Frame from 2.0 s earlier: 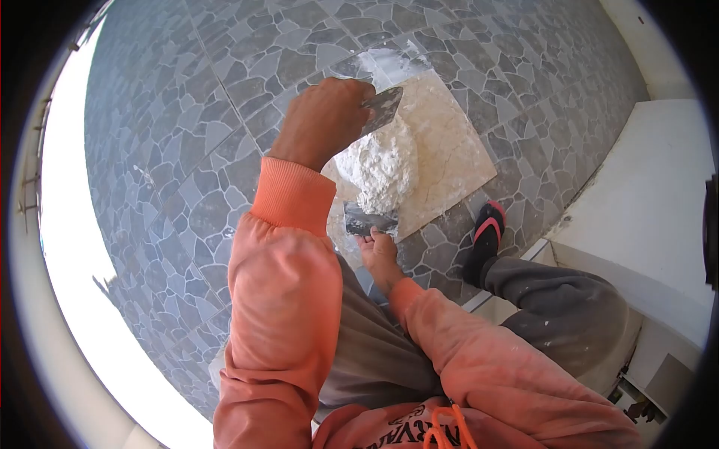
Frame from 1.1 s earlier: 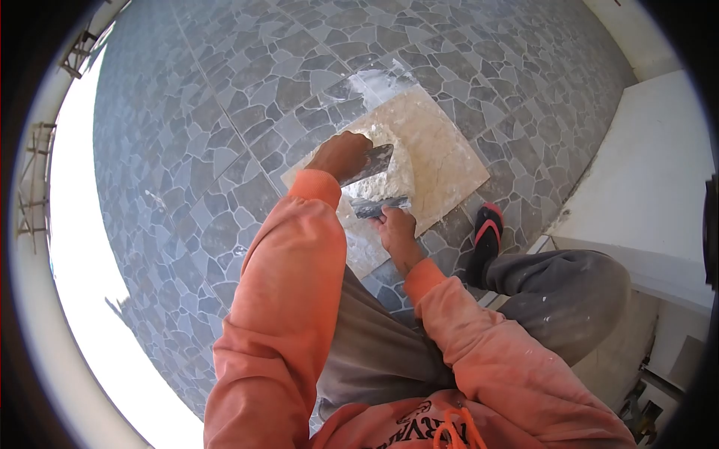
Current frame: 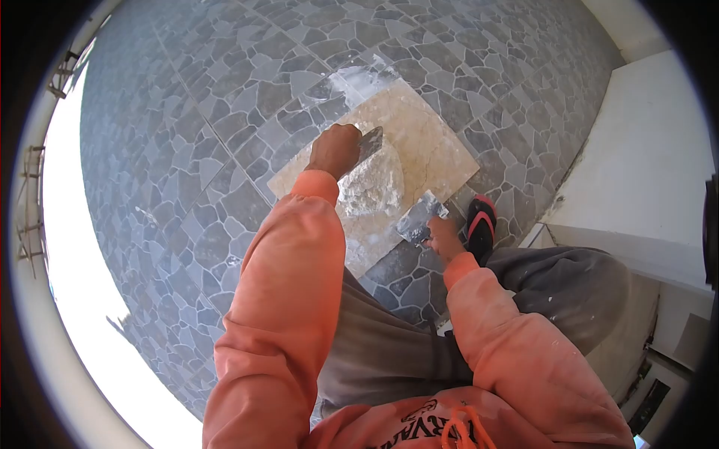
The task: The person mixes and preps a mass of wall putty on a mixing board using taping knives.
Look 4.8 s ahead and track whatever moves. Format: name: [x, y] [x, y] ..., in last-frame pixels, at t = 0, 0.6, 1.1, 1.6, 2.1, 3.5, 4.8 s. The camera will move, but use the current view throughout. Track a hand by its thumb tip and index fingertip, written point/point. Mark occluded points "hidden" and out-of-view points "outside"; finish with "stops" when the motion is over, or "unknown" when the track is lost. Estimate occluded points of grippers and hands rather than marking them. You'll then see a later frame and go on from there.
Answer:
flat rectangular steel scraper blade: [367, 146] [371, 151] [367, 154] [368, 166] [364, 143] [367, 172] [356, 157]
black-handled taping knife: [421, 218] [392, 219] [377, 196] [381, 190] [380, 230] [384, 186] [368, 180]
mound of white wall putty: [373, 185] [374, 188] [372, 177] [355, 144] [369, 182] [349, 148] [353, 142]
left hand: [350, 148]/[354, 145] [361, 156]/[363, 145] [360, 156]/[358, 148] [353, 169]/[354, 162] [351, 149]/[353, 140] [352, 176]/[354, 171] [354, 165]/[349, 161]
right hand: [428, 221]/[428, 217] [395, 219]/[399, 210] [379, 193]/[379, 185] [384, 187]/[383, 181] [384, 233]/[391, 234] [386, 187]/[384, 180] [371, 181]/[366, 172]

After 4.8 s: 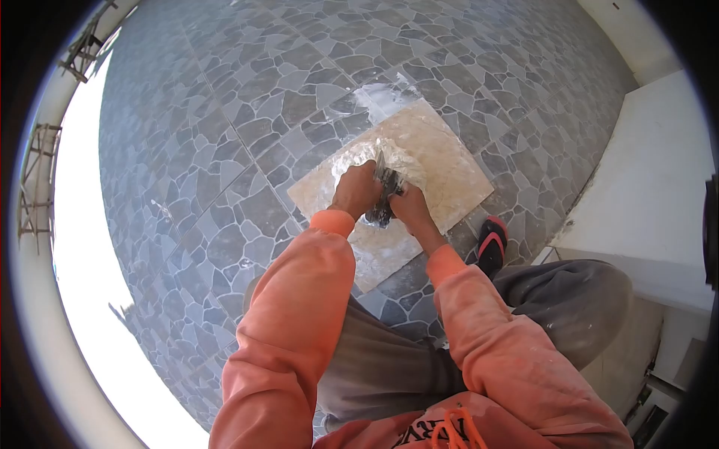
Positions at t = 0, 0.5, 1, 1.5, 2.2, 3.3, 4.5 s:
flat rectangular steel scraper blade: [379, 172] [354, 178] [304, 207] [305, 211] [299, 163] [264, 170] [313, 113]
black-handled taping knife: [388, 195] [417, 136] [382, 117] [347, 139] [361, 183] [404, 134] [426, 136]
mound of white wall putty: [376, 157] [382, 170] [382, 170] [365, 166] [376, 179] [370, 177] [345, 187]
left hand: [376, 179]/[371, 175] [350, 174]/[343, 171] [293, 206]/[294, 208] [293, 213]/[293, 216] [289, 160]/[290, 158] [249, 170]/[253, 167] [300, 108]/[304, 107]
right hand: [390, 196]/[386, 187] [426, 133]/[423, 127] [385, 106]/[373, 100] [344, 129]/[333, 133] [371, 170]/[367, 171] [405, 124]/[396, 119] [433, 126]/[428, 116]

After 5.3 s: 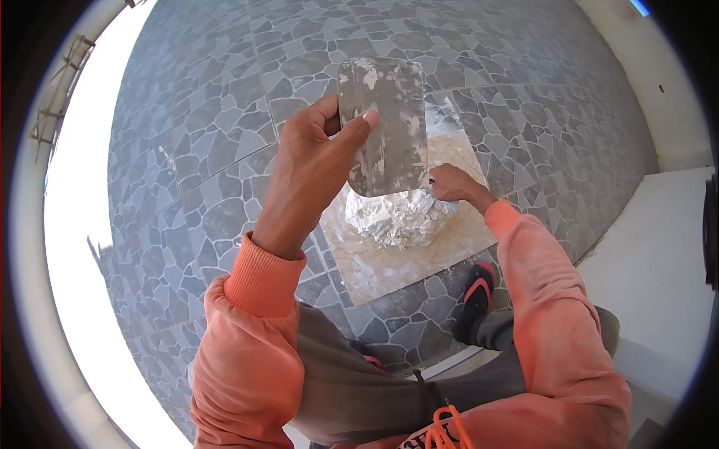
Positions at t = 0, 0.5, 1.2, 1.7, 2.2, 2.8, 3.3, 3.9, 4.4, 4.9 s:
flat rectangular steel scraper blade: [384, 127] [390, 123] [332, 151] [377, 146] [438, 199] [430, 190] [415, 202] [423, 201] [430, 213] [410, 198]
black-handled taping knife: [440, 196] [414, 196] [409, 171] [415, 225] [441, 224] [480, 208] [480, 187] [447, 228] [431, 229] [460, 227]
mound of white wall putty: [395, 217] [391, 216] [395, 215] [380, 219] [374, 204] [421, 220] [421, 220] [421, 224] [382, 206] [415, 226]
left hand: [376, 116]/[371, 117] [380, 115]/[379, 119] [320, 145]/[318, 153] [373, 136]/[358, 139] [432, 208]/[426, 198] [425, 202]/[418, 195] [412, 204]/[402, 200] [420, 204]/[413, 195] [428, 218]/[421, 211] [407, 210]/[401, 202]
right hand: [434, 189]/[430, 184] [430, 200]/[429, 193] [411, 168]/[402, 162] [420, 244]/[416, 239] [446, 218]/[443, 217] [493, 213]/[488, 205] [492, 183]/[492, 172] [453, 227]/[448, 220] [435, 228]/[430, 218] [472, 228]/[469, 223]

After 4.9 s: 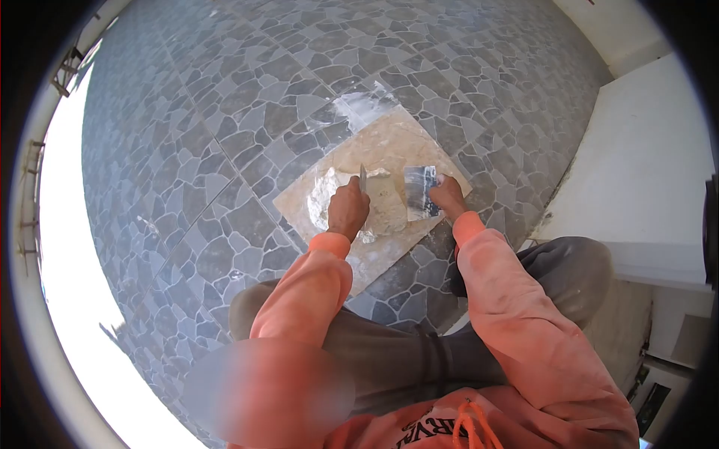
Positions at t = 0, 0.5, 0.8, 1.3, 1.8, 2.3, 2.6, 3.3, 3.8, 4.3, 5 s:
flat rectangular steel scraper blade: [363, 182] [360, 178] [364, 179] [373, 191] [355, 201] [355, 161] [344, 164] [373, 193] [353, 178] [340, 173] [339, 188]
black-handled taping knife: [421, 192] [401, 228] [396, 226] [383, 217] [371, 209] [383, 251] [372, 242] [374, 214] [421, 189] [394, 201] [354, 211]
mound of white wall putty: [375, 204] [371, 206] [372, 208] [339, 197] [337, 191] [364, 205] [360, 203] [336, 190] [366, 192] [362, 191] [341, 180]
left hand: [363, 193]/[356, 188] [356, 191]/[351, 182] [358, 191]/[355, 182] [369, 203]/[364, 193] [349, 204]/[345, 198] [352, 179]/[346, 170] [340, 182]/[334, 173] [366, 202]/[363, 194] [350, 191]/[345, 181] [339, 180]/[332, 172] [342, 196]/[334, 191]
right hand: [432, 190]/[429, 186] [408, 225]/[407, 221] [404, 223]/[402, 218] [388, 216]/[386, 211] [376, 205]/[374, 200] [389, 255]/[392, 249] [375, 246]/[379, 234] [374, 210]/[369, 205] [430, 189]/[426, 183] [404, 199]/[400, 190] [362, 207]/[359, 201]

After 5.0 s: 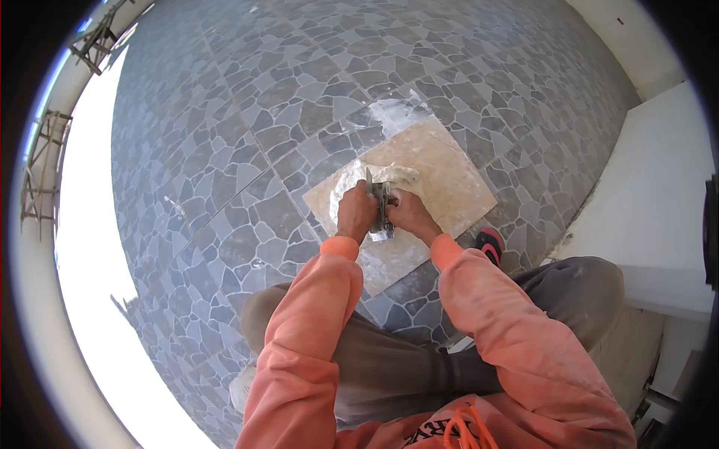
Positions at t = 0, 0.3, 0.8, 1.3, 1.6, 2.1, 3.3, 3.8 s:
flat rectangular steel scraper blade: [370, 187] [359, 190] [353, 190] [383, 179] [371, 185] [344, 203] [325, 244] [334, 262]
black-handled taping knife: [382, 211] [426, 175] [416, 176] [404, 194] [395, 189] [377, 146] [370, 184] [328, 171]
mound of white wall putty: [373, 180] [384, 194] [382, 194] [351, 196] [349, 187] [370, 202] stops
left hand: [372, 196]/[364, 191] [359, 196]/[353, 193] [352, 188]/[343, 188] [386, 182]/[379, 183] [375, 192]/[367, 190] [338, 200]/[329, 207] [320, 252]/[318, 250] [330, 272]/[328, 270]
right hand: [390, 208]/[388, 203] [438, 169]/[433, 163] [419, 168]/[411, 161] [408, 189]/[405, 185] [405, 181]/[398, 178] [382, 133]/[374, 132] [380, 166]/[371, 167] [324, 162]/[318, 165]

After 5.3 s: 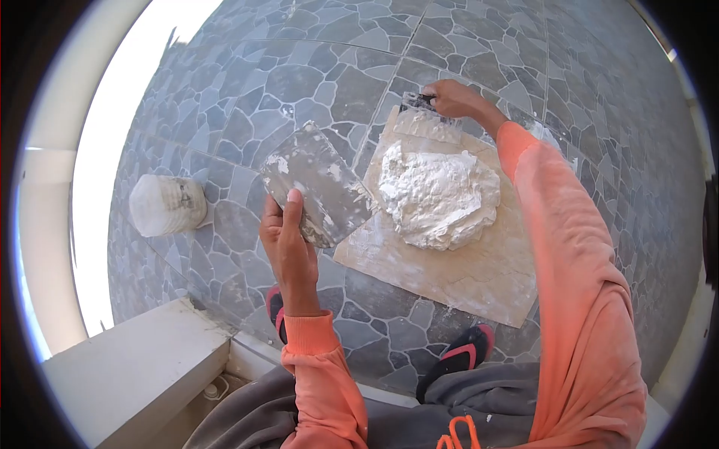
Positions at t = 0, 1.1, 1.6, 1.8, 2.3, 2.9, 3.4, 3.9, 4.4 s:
flat rectangular steel scraper blade: [317, 185] [335, 172] [353, 184] [359, 195] [496, 230] [455, 207] [423, 221] [423, 234] [409, 236]
black-handled taping knife: [427, 116] [454, 226] [444, 226] [467, 231] [502, 228] [554, 212] [490, 250] [469, 235] [468, 197]
mound of white wall putty: [436, 195] [438, 224] [449, 231] [455, 240] [470, 267] stops
left hand: [291, 193]/[293, 177] [306, 179]/[310, 166] [329, 189]/[332, 175] [342, 190]/[347, 185] [492, 242]/[480, 231] [433, 225]/[431, 214] [416, 237]/[427, 235] [421, 255]/[427, 255] [410, 242]/[414, 235]
right hand: [434, 101]/[423, 99] [477, 244]/[469, 237] [477, 246]/[464, 234] [499, 249]/[492, 233] [509, 227]/[505, 228] [574, 222]/[572, 211] [544, 276]/[541, 272] [518, 249]/[512, 245] [527, 212]/[516, 203]

